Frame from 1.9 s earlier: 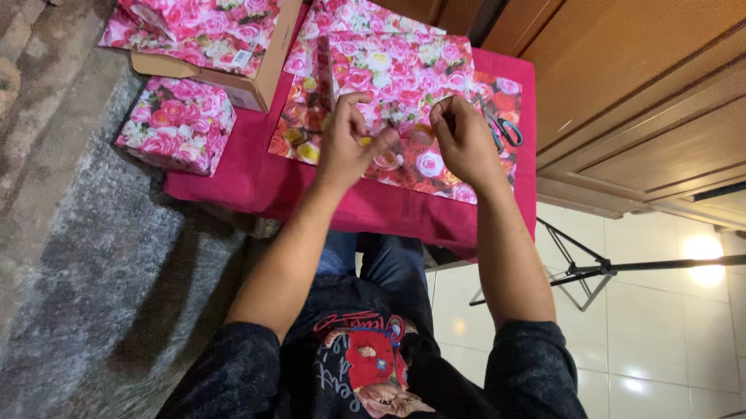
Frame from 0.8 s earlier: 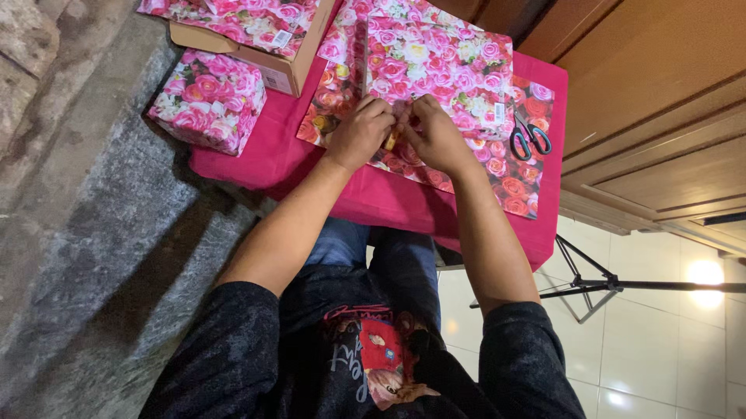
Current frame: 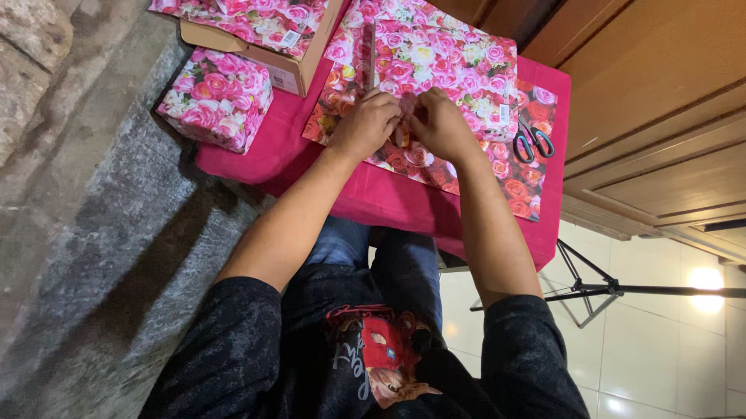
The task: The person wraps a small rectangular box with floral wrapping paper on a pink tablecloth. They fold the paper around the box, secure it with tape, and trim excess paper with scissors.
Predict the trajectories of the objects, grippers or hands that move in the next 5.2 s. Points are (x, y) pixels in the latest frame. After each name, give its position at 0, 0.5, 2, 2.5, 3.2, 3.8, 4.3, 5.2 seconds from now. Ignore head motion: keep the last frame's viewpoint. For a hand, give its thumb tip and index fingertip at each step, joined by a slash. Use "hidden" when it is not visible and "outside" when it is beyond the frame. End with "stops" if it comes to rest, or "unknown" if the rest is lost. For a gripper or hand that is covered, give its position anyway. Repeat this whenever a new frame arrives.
black and teal scissors: (528, 135) (528, 135) (528, 135) (528, 135) (528, 135) (528, 134) (541, 146) (467, 141)
left hand: (396, 120)/(396, 116) (397, 118)/(395, 116) (396, 119)/(401, 116) (401, 121)/(399, 115) (398, 122)/(395, 117) (403, 140)/(398, 118) (400, 143)/(401, 118) (397, 142)/(401, 116)
right hand: (410, 119)/(422, 117) (408, 113)/(417, 108) (400, 136)/(398, 142) (398, 138)/(398, 145) (495, 128)/(495, 127) (524, 145)/(543, 147) (538, 149)/(540, 145) (474, 150)/(476, 134)

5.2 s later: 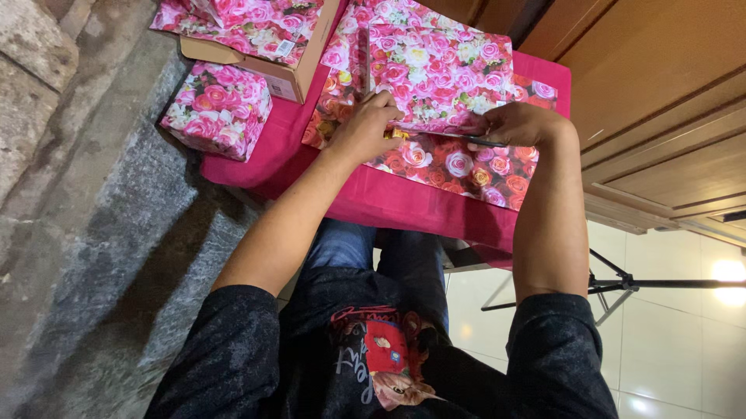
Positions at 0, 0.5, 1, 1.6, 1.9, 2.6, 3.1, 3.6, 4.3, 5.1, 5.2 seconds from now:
flat box in pink floral wrapping paper: (439, 79) (440, 78) (440, 79) (441, 80) (440, 80) (442, 81) (445, 81) (445, 84) (455, 85) (437, 67) (436, 67)
black and teal scissors: (469, 139) (457, 132) (451, 132) (450, 132) (478, 141) (471, 159) (511, 166) stops
small yellow tape roll: (399, 134) (399, 134) (399, 135) (399, 137) (397, 137) (400, 137) (401, 137) (396, 139) (459, 147) (531, 158) (531, 158)
left hand: (400, 144)/(402, 118) (400, 144)/(403, 117) (398, 144)/(402, 118) (398, 147)/(403, 117) (398, 148)/(401, 117) (400, 150)/(400, 118) (404, 152)/(401, 120) (397, 150)/(403, 120) (420, 128)/(427, 112) (389, 107)/(398, 96) (417, 117)/(426, 101)
right hand: (477, 148)/(479, 132) (470, 145)/(481, 133) (468, 145)/(474, 129) (460, 147)/(467, 129) (489, 162)/(498, 144) (478, 173)/(485, 159) (407, 126)/(414, 106) (404, 136)/(409, 133) (518, 150)/(525, 157) (450, 129)/(455, 117) (451, 128)/(455, 118)

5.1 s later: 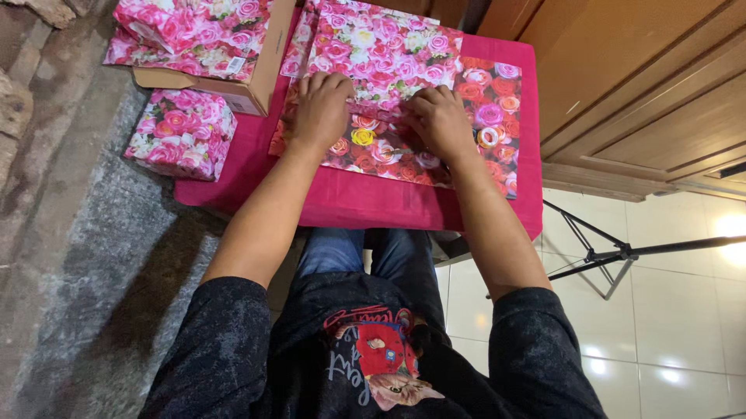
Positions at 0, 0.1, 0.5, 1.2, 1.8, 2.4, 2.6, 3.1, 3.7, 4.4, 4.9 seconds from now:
flat box in pink floral wrapping paper: (382, 61) (381, 60) (378, 60) (375, 63) (376, 61) (376, 61) (377, 61) (376, 57) (374, 58) (366, 55) (366, 55)
small yellow tape roll: (487, 137) (487, 137) (487, 137) (487, 137) (487, 137) (487, 137) (487, 137) (487, 137) (485, 136) (425, 101) (424, 99)
left hand: (343, 106)/(350, 94) (371, 112)/(377, 95) (397, 113)/(402, 104) (399, 117)/(403, 104) (400, 114)/(402, 111) (401, 114)/(402, 113) (399, 116)/(402, 114) (402, 115)/(405, 106) (404, 111)/(405, 108) (426, 117)/(428, 73) (425, 117)/(426, 93)
right hand: (405, 119)/(408, 107) (407, 118)/(408, 108) (418, 117)/(421, 109) (418, 117)/(420, 103) (422, 119)/(427, 109) (446, 118)/(450, 118) (424, 106)/(430, 99) (413, 113)/(413, 106) (478, 137)/(488, 137) (423, 122)/(429, 109) (423, 121)/(428, 110)

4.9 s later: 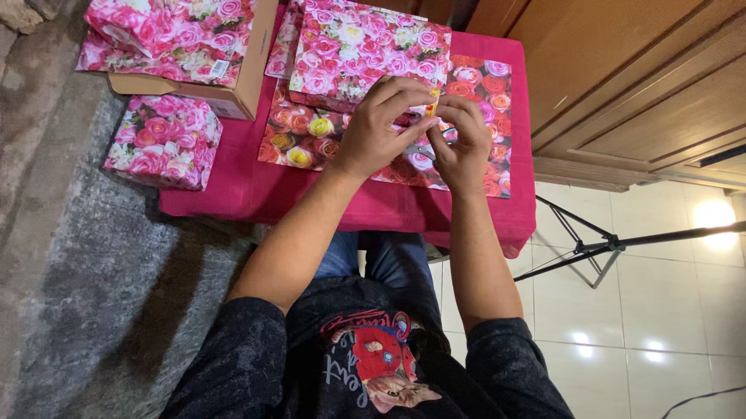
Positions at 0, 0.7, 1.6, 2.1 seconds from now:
small yellow tape roll: (431, 102) (428, 102) (422, 109) (417, 108)
left hand: (432, 120)/(433, 96) (414, 119)/(427, 90) (416, 104)/(423, 95) (399, 97)/(410, 89)
right hand: (428, 122)/(433, 111) (439, 108)/(427, 107) (429, 117)/(421, 119) (423, 121)/(414, 116)

